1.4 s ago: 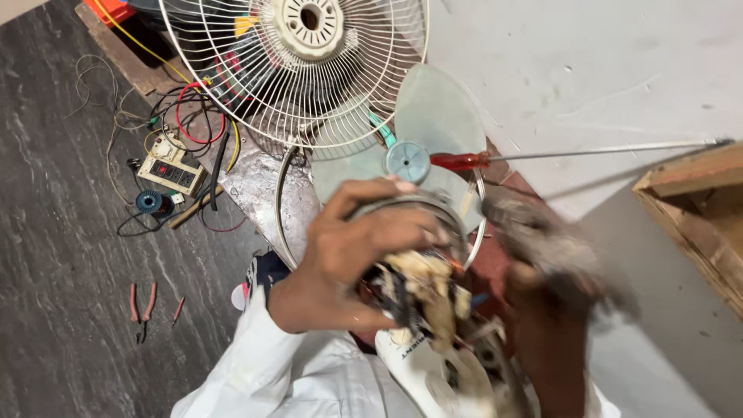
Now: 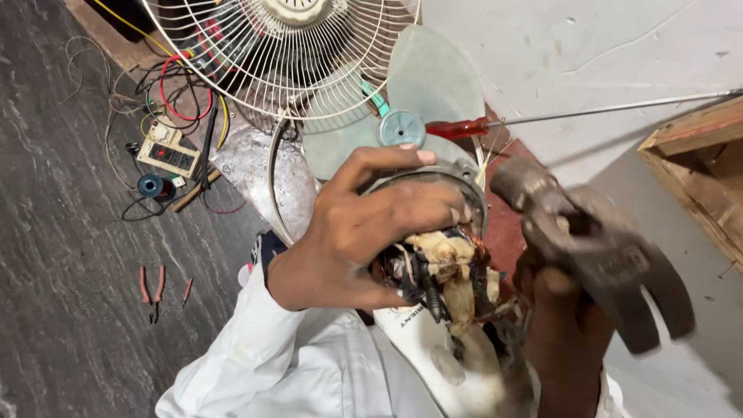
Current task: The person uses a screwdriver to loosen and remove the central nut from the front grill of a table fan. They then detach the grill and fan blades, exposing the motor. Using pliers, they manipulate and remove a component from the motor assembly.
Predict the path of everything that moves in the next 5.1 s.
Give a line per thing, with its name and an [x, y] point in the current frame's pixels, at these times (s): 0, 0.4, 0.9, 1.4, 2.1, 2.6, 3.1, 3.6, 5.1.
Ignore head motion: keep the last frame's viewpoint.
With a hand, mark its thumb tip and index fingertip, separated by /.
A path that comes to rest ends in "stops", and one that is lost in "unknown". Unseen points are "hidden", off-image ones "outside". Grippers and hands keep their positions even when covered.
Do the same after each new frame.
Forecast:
claw hammer: [586, 250] [686, 343] [560, 250] [579, 243] [557, 270] [603, 324] [542, 229] [534, 194] hidden
table fan motor assembly: [432, 255] [428, 240] [423, 251] [416, 236] [417, 255] [408, 249] [412, 236] [402, 215] [445, 174]
left hand: [445, 305]/[447, 225] [433, 286]/[427, 206] [431, 300]/[429, 217] [426, 295]/[427, 213] [420, 306]/[430, 223] [410, 302]/[415, 222] [419, 288]/[426, 194] [340, 172]/[427, 123] [403, 125]/[406, 114]
right hand: [555, 280]/[546, 237] [535, 266]/[537, 232] [532, 269]/[537, 234] [534, 279]/[523, 246] [526, 276]/[517, 247] [524, 266]/[513, 241] [525, 254]/[509, 231] [503, 192]/[494, 176] [574, 140]/[474, 120]

